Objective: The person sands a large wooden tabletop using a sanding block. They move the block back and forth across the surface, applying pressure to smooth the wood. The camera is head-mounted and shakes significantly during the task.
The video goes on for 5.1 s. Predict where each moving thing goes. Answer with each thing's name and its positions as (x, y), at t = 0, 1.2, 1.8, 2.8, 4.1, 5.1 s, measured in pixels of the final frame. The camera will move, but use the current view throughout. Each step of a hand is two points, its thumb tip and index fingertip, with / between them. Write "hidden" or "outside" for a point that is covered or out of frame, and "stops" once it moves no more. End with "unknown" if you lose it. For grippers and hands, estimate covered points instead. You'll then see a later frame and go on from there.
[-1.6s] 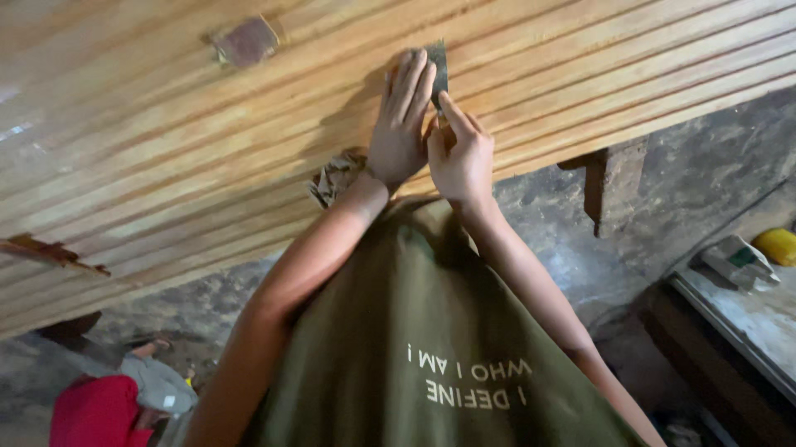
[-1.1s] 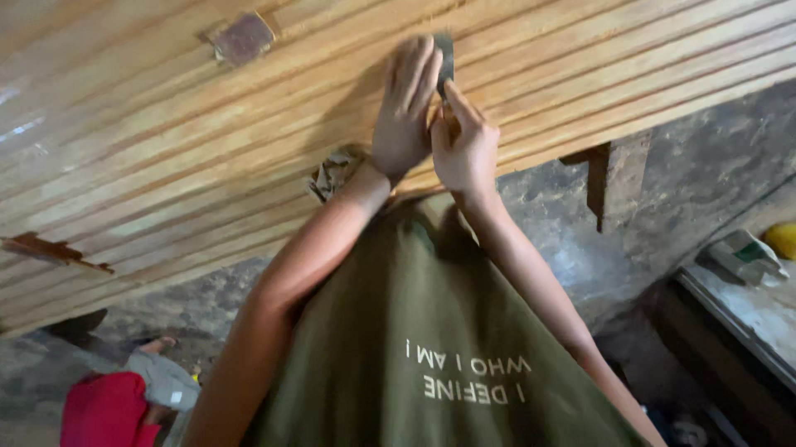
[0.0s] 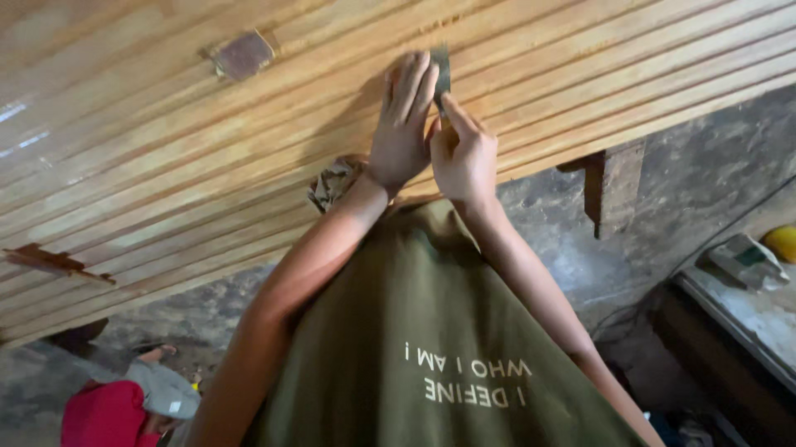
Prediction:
metal scraper blade with handle: (440, 87) (440, 78) (459, 73) (470, 70) (392, 107) (397, 103)
left hand: (439, 113)/(433, 64) (440, 112)/(432, 62) (456, 107)/(450, 52) (468, 99)/(467, 42) (399, 141)/(379, 93) (407, 130)/(388, 82)
right hand: (445, 124)/(447, 89) (444, 122)/(447, 89) (462, 116)/(467, 83) (469, 108)/(476, 81) (401, 153)/(396, 117) (405, 144)/(400, 110)

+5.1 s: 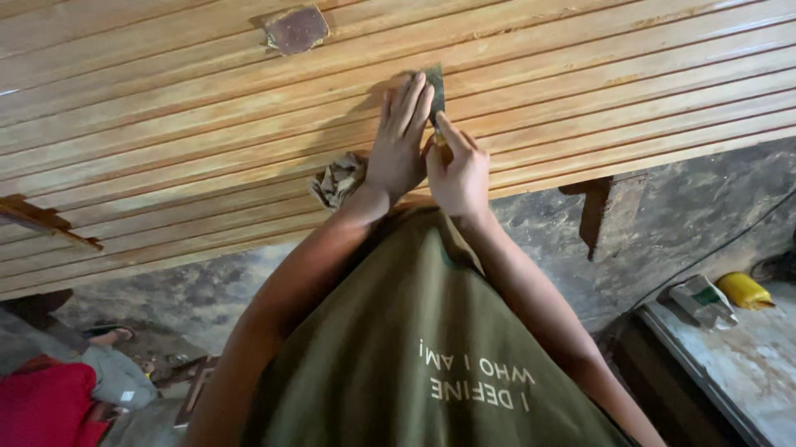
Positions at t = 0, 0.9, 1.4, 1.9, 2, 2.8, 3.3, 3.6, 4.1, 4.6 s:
metal scraper blade with handle: (435, 104) (461, 89) (459, 90) (437, 102) (409, 109) (334, 118) (332, 117) (325, 118) (314, 118) (335, 123)
left hand: (437, 133)/(429, 83) (459, 120)/(455, 69) (461, 112)/(460, 61) (439, 123)/(429, 73) (411, 134)/(398, 86) (346, 152)/(323, 104) (344, 152)/(323, 105) (336, 147)/(316, 103) (329, 151)/(305, 104) (345, 146)/(328, 101)
right hand: (438, 145)/(439, 111) (460, 134)/(467, 103) (459, 129)/(463, 99) (439, 140)/(442, 105) (415, 146)/(415, 114) (340, 158)/(337, 131) (333, 158)/(331, 131) (327, 159)/(325, 132) (320, 162)/(317, 132) (333, 157)/(333, 130)

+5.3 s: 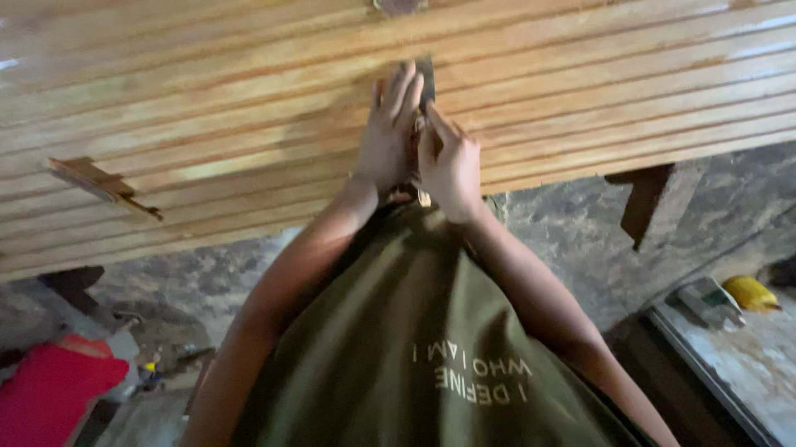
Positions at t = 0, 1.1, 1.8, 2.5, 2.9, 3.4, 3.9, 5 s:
metal scraper blade with handle: (425, 93) (410, 93) (407, 89) (426, 84) (435, 93) (444, 87) (450, 121) (450, 114)
left hand: (422, 121)/(416, 71) (406, 118)/(399, 73) (407, 118)/(398, 71) (423, 117)/(415, 69) (428, 115)/(427, 68) (439, 116)/(435, 66) (440, 151)/(441, 100) (445, 146)/(445, 95)
right hand: (428, 126)/(430, 101) (410, 127)/(413, 98) (409, 127)/(411, 97) (426, 123)/(428, 96) (437, 122)/(439, 96) (446, 126)/(449, 99) (450, 160)/(454, 128) (452, 147)/(455, 121)

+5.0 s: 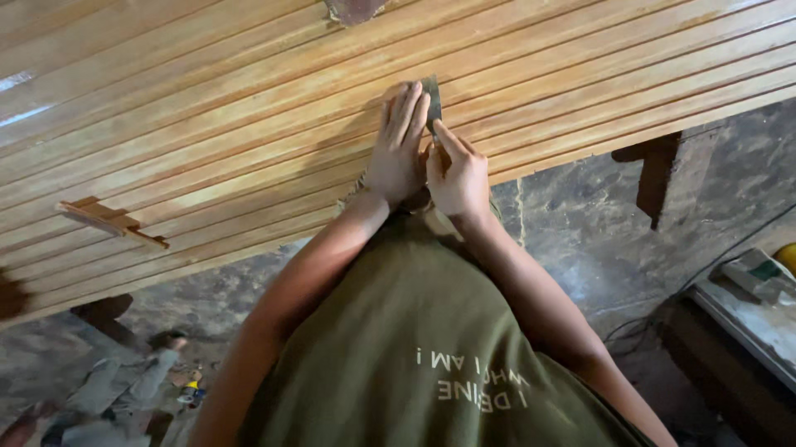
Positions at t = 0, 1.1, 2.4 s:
metal scraper blade with handle: (432, 113) (455, 103) (485, 89)
left hand: (433, 145)/(424, 95) (449, 137)/(446, 87) (476, 121)/(478, 70)
right hand: (436, 146)/(436, 119) (457, 142)/(460, 115) (486, 122)/(491, 99)

